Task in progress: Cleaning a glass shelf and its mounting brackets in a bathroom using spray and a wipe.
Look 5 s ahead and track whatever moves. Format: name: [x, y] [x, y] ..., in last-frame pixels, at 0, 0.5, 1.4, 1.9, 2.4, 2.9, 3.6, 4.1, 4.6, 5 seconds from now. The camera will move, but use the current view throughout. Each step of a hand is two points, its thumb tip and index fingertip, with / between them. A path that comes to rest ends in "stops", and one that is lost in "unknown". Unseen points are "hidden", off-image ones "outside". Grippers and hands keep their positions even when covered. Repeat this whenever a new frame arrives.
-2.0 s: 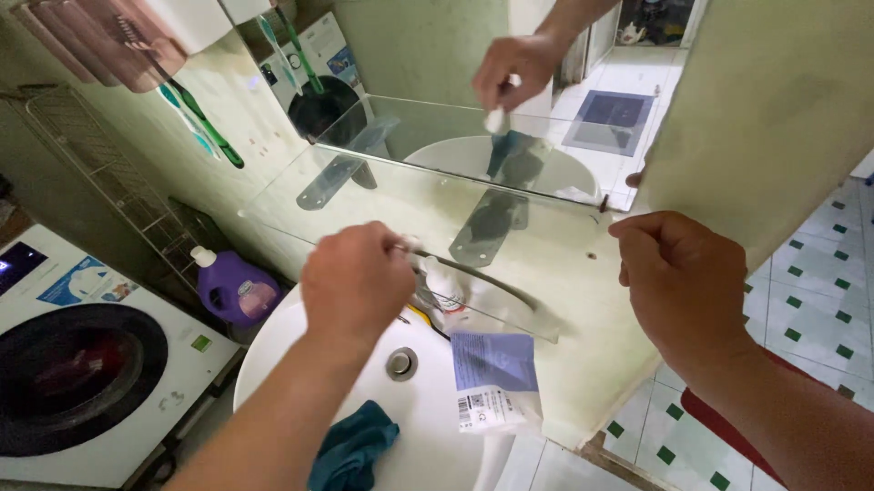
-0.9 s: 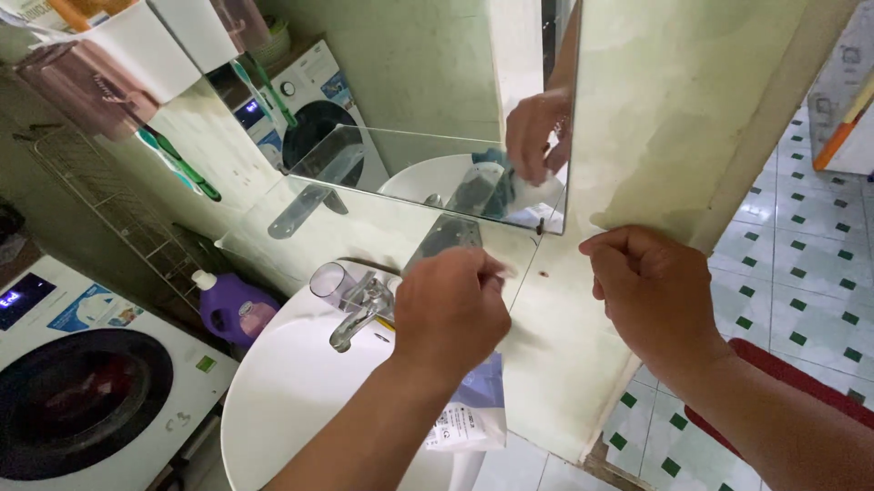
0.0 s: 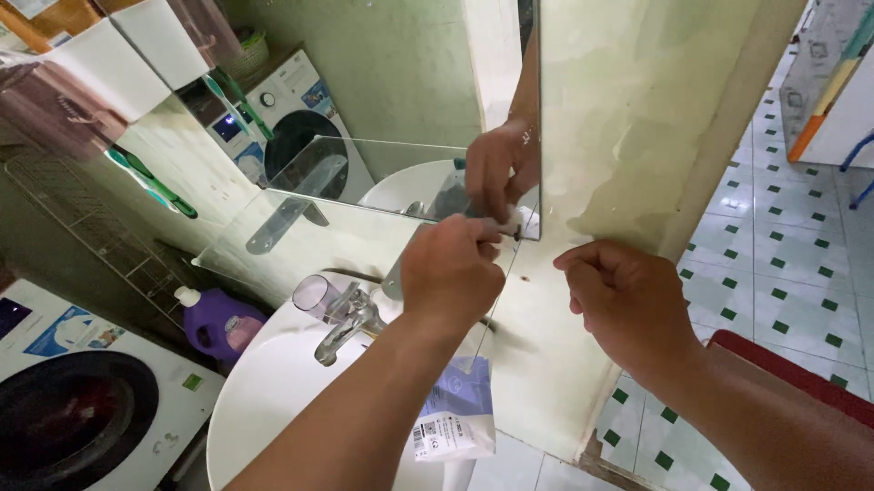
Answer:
crumpled white wipe: [503, 243] [494, 319] [464, 241] hidden hidden hidden hidden hidden hidden hidden
left hand: [481, 249]/[493, 245] [465, 307]/[491, 307] [388, 284]/[383, 252] [329, 307]/[300, 315] [364, 309]/[379, 309] [366, 312]/[387, 327] [362, 307]/[384, 321] [361, 305]/[382, 319] [363, 303]/[386, 320] [358, 309]/[376, 319]
right hand: [574, 271]/[559, 275] [560, 277]/[545, 280] [481, 238]/[492, 234] [443, 323]/[462, 321] [422, 346]/[440, 341] [441, 321]/[453, 314] [440, 344]/[444, 340] [484, 268]/[494, 268] [495, 246]/[506, 246] [442, 345]/[446, 339]

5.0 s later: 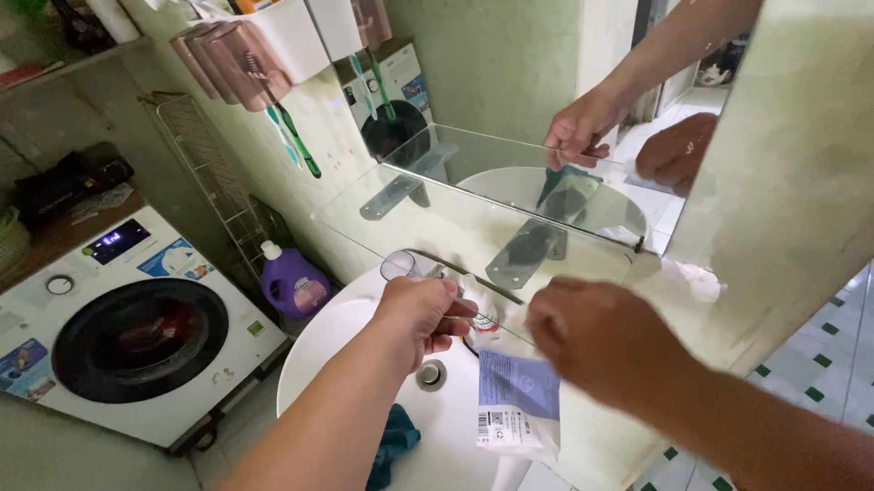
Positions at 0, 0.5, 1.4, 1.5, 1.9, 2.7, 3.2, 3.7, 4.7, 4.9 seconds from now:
crumpled white wipe: hidden hidden [515, 237] [529, 223] [472, 275] hidden hidden [569, 258] [538, 318] [555, 322]
left hand: [449, 286]/[462, 298] [456, 307]/[459, 296] [461, 308]/[437, 326] [456, 306]/[427, 311] [474, 272]/[486, 241] [528, 248]/[528, 253] [428, 196]/[417, 201] [564, 261]/[561, 264] [526, 301]/[514, 307] [431, 234]/[425, 244]
right hand: [534, 332]/[538, 327] [531, 286]/[539, 295] [521, 253]/[521, 249] [537, 240]/[541, 231] [486, 278]/[499, 278] [603, 261]/[592, 254] [595, 267]/[585, 272] [598, 261]/[591, 265] [607, 256]/[593, 265] [611, 256]/[596, 265]

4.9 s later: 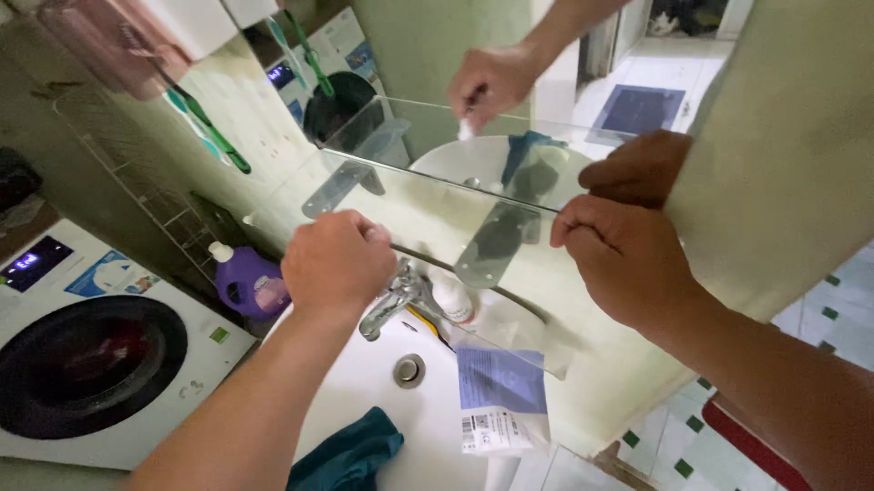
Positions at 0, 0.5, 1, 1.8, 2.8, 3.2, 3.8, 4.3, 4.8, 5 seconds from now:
crumpled white wipe: [523, 318] [577, 328] [312, 225] [273, 193] [388, 191] [440, 190] [513, 216] [585, 224] [601, 278] [583, 310]
left hand: [377, 233]/[373, 244] [562, 325]/[559, 327] [314, 229]/[308, 232] [277, 194]/[269, 198] [370, 187]/[363, 183] [434, 200]/[437, 194] [511, 221]/[510, 217] [575, 232]/[581, 224] [584, 274]/[596, 271] [559, 310]/[578, 301]
right hand: [577, 236]/[562, 247] [574, 236]/[555, 246] [565, 238]/[550, 248] [552, 237]/[544, 250] [548, 243]/[547, 253] [555, 243]/[552, 252] [565, 242]/[557, 252] [623, 267]/[612, 273] [639, 273]/[624, 280] [641, 271]/[624, 280]

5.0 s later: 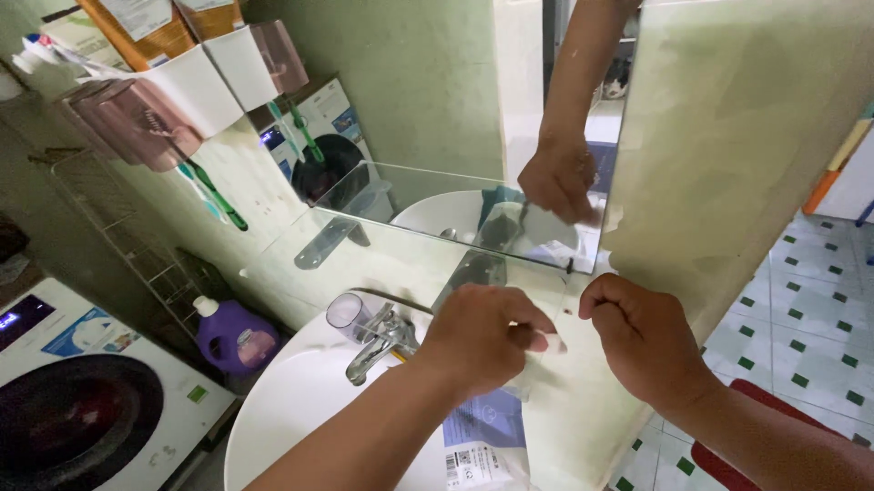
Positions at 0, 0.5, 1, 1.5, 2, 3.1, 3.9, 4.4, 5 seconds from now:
crumpled white wipe: [553, 342] [481, 312] [520, 278] [500, 349] hidden [489, 300] [517, 321] [477, 356] [504, 280]
left hand: [533, 343]/[549, 334] [456, 315]/[473, 310] [512, 274]/[522, 270] [478, 338]/[500, 335] [343, 342]/[342, 342] [503, 312]/[488, 307] [528, 344]/[514, 327] [483, 384]/[473, 363] [509, 294]/[500, 284]
right hand: [603, 306]/[589, 315] [595, 308]/[581, 314] [591, 312]/[578, 322] [576, 317]/[565, 325] [573, 305]/[560, 313] [611, 334]/[594, 337] [598, 339]/[581, 344] [578, 340]/[560, 343] [600, 327]/[584, 332]

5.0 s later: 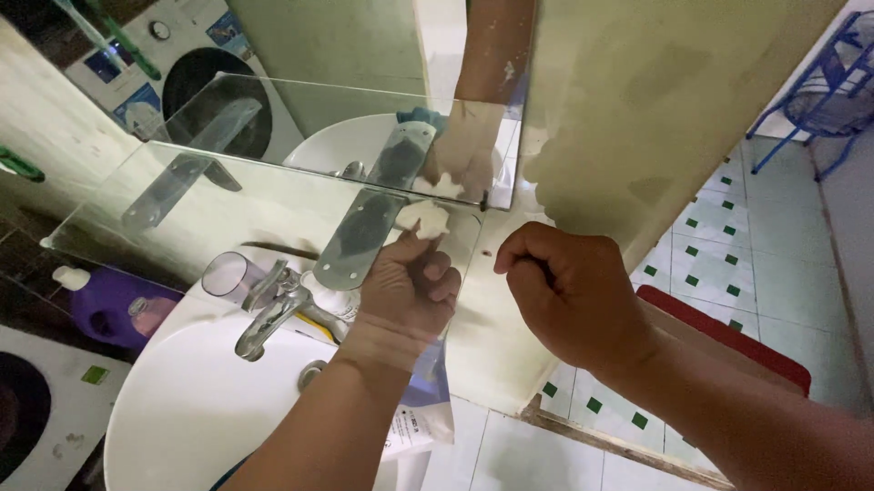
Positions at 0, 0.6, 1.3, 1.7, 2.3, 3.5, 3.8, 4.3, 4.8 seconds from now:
crumpled white wipe: [422, 220] [433, 267] [428, 278] [453, 233] [428, 285] [429, 230] [462, 241] [396, 320] [278, 280]
left hand: [428, 235]/[417, 225] [431, 292]/[429, 274] [428, 302]/[427, 279] [452, 252]/[446, 231] [423, 310]/[423, 282] [431, 247]/[420, 228] [466, 264]/[463, 234] [384, 345]/[388, 318] [280, 304]/[275, 295]
right hand: [523, 266]/[506, 273] [508, 251]/[491, 235] [475, 243]/[489, 243] [470, 255]/[515, 281] [480, 243]/[501, 272] [471, 254]/[486, 285] [481, 251]/[495, 276] [431, 207]/[457, 241] [414, 222]/[442, 250]

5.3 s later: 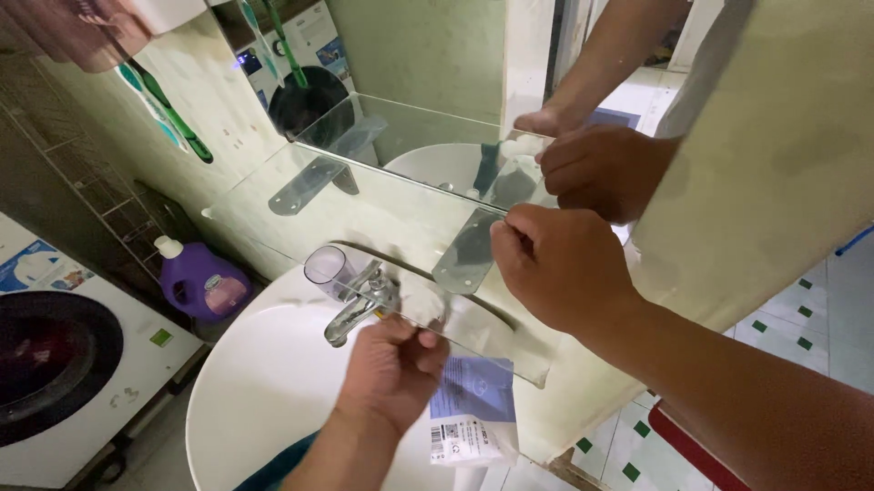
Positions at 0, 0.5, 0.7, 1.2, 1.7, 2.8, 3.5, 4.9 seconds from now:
crumpled white wipe: [421, 301] [421, 249] [433, 243] [440, 234] [424, 257] [353, 275] [346, 202] [246, 254]
left hand: [414, 330]/[412, 308] [418, 267]/[412, 251] [432, 252]/[431, 231] [439, 250]/[435, 226] [422, 280]/[415, 256] [336, 280]/[347, 280] [339, 199]/[338, 199] [240, 265]/[247, 253]
right hand: [498, 225]/[522, 249] [489, 239]/[515, 263] [487, 243]/[512, 268] [487, 248]/[510, 271] [490, 244]/[513, 267] [490, 244]/[513, 265] [491, 248]/[510, 267] [482, 248]/[502, 269]

